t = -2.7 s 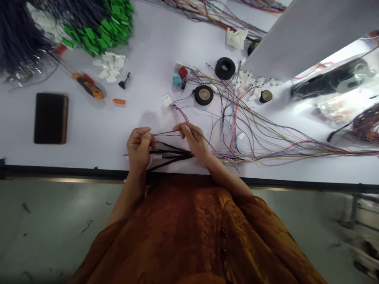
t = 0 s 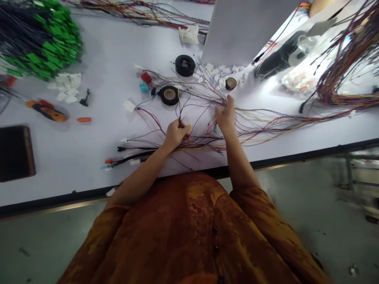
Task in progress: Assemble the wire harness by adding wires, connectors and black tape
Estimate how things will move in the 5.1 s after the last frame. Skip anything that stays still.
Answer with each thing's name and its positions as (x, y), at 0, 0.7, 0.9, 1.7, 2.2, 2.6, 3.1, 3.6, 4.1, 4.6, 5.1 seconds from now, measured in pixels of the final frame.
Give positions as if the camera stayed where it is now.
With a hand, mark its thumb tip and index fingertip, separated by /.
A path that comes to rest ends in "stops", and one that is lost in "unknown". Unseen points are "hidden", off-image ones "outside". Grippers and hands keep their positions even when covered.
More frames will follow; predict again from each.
multicoloured wire harness with black taped branches: (175, 148) (170, 152) (171, 152) (169, 154) stops
small flat white connector: (124, 140) (124, 140) (124, 140) (124, 140) (97, 110) (86, 109) hidden hidden hidden hidden hidden
left hand: (192, 126)/(185, 127) (181, 125)/(181, 123) (177, 119)/(182, 121) (163, 111)/(166, 115) (130, 104)/(136, 105) (125, 101)/(129, 103) (126, 103)/(128, 104) (136, 109)/(131, 104) (131, 117)/(124, 122) (125, 123)/(119, 129) (120, 115)/(115, 124)

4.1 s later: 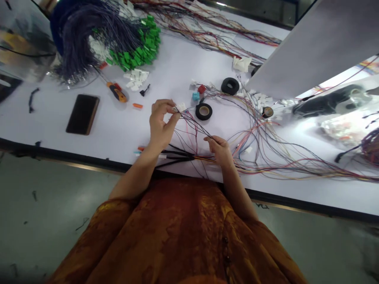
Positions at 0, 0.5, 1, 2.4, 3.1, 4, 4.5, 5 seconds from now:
left hand: (182, 114)/(176, 117) (172, 118)/(165, 121) (174, 111)/(167, 116) (187, 105)/(182, 112) (181, 117)/(177, 126) (189, 112)/(182, 117) (190, 107)/(185, 111) (182, 123)/(178, 129)
right hand: (208, 138)/(203, 139) (208, 140)/(204, 140) (205, 142)/(205, 142) (236, 127)/(222, 138) (223, 132)/(221, 138) (226, 133)/(223, 139) (211, 135)/(205, 143) (231, 128)/(229, 135)

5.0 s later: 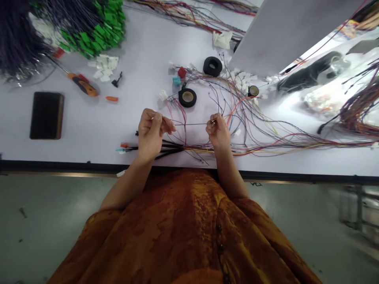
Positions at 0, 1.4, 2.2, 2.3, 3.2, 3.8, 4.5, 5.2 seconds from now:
multicoloured wire harness with black taped branches: (184, 148) (178, 143) (176, 142) (176, 142) (174, 144) (178, 144) (181, 148) (181, 147)
small flat white connector: hidden (149, 110) (147, 121) (149, 122) (149, 127) (142, 125) (132, 126) (133, 126)
left hand: (160, 110)/(157, 118) (146, 109)/(150, 108) (146, 116)/(149, 121) (148, 118)/(151, 122) (148, 124)/(149, 128) (141, 123)/(142, 125) (142, 125)/(143, 125) (142, 126)/(142, 130)
right hand: (217, 111)/(215, 119) (156, 111)/(159, 115) (155, 120)/(158, 126) (155, 121)/(158, 127) (152, 124)/(155, 129) (150, 126)/(152, 131) (153, 128)/(158, 134) (192, 135)/(181, 128)

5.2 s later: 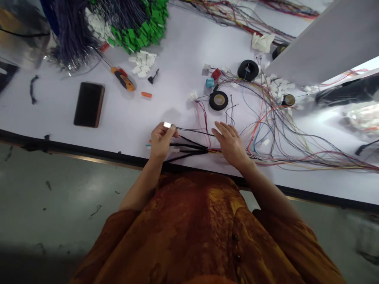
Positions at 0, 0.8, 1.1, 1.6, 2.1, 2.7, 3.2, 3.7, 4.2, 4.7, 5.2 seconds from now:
multicoloured wire harness with black taped branches: (209, 151) (209, 149) (209, 149) (209, 151) (210, 151) (213, 150) (218, 151) (217, 146) (213, 149) (213, 148) (215, 146)
black tape roll with tan core: (219, 100) (206, 109) (194, 118) (182, 119) (192, 137) (216, 127) (214, 120) (204, 122) (213, 120) (217, 128) (206, 131)
small flat white connector: (168, 125) (169, 119) (173, 119) (170, 116) (173, 114) (179, 120) (199, 144) (193, 134) (175, 129) (169, 127) (177, 100)
left hand: (176, 126)/(174, 130) (179, 120)/(177, 124) (181, 121)/(179, 119) (181, 116)/(179, 120) (184, 113)/(180, 119) (197, 126)/(194, 118) (211, 137)/(209, 137) (203, 130)/(204, 133) (196, 128)/(197, 131) (204, 124)/(204, 128) (211, 115)/(207, 122)
right hand: (220, 140)/(210, 132) (210, 101)/(208, 95) (191, 109)/(190, 107) (186, 144)/(187, 137) (194, 149)/(193, 135) (218, 126)/(219, 117) (213, 122)/(216, 113) (212, 131)/(213, 124) (213, 119)/(216, 111) (219, 128)/(218, 115) (208, 152)/(203, 140)

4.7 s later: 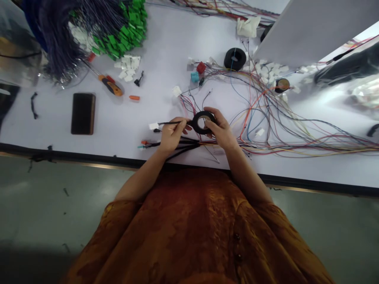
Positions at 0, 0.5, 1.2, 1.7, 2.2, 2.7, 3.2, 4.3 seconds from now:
black tape roll with tan core: (204, 122) (191, 127) (188, 109) (209, 116) (207, 126) (171, 171) (231, 115) (231, 115)
small flat white connector: (153, 126) (154, 98) (190, 158) (155, 116) (160, 109) (151, 97) (159, 121) (158, 118)
left hand: (188, 120)/(191, 123) (191, 110)/(191, 118) (197, 130)/(199, 129) (197, 118)/(197, 118) (198, 121)/(198, 122) (192, 116)/(190, 123) (190, 120)/(190, 122) (169, 122)/(171, 124)
right hand: (205, 122)/(204, 110) (197, 148)/(191, 137) (191, 106)/(189, 95) (206, 120)/(208, 103) (203, 129)/(201, 126) (183, 150)/(187, 156) (195, 121)/(194, 118) (226, 146)/(226, 136)

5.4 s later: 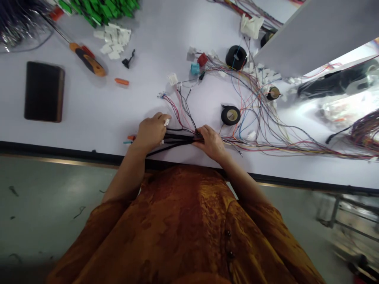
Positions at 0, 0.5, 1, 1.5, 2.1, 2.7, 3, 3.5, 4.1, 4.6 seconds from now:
small flat white connector: (166, 122) (159, 116) (147, 108) (144, 117) hidden hidden hidden hidden hidden hidden
square white connector with blue wire: (173, 80) (173, 80) (173, 80) (173, 80) (173, 80) (172, 68) (164, 60) (168, 74) (155, 77) (155, 75)
left hand: (162, 126)/(170, 119) (162, 122)/(165, 117) (157, 112)/(151, 103) (152, 118)/(147, 117) (178, 131)/(175, 134) (178, 131)/(176, 131) (176, 122)/(170, 110) (178, 82)/(168, 72) (156, 67)/(152, 76) (158, 68)/(152, 68)
right hand: (192, 142)/(195, 134) (192, 139)/(196, 139) (184, 131)/(185, 123) (186, 129)/(183, 125) (198, 105)/(193, 103) (174, 74)/(173, 67) (169, 71)/(170, 63) (175, 84)/(168, 78) (186, 123)/(181, 117) (183, 124)/(182, 125)

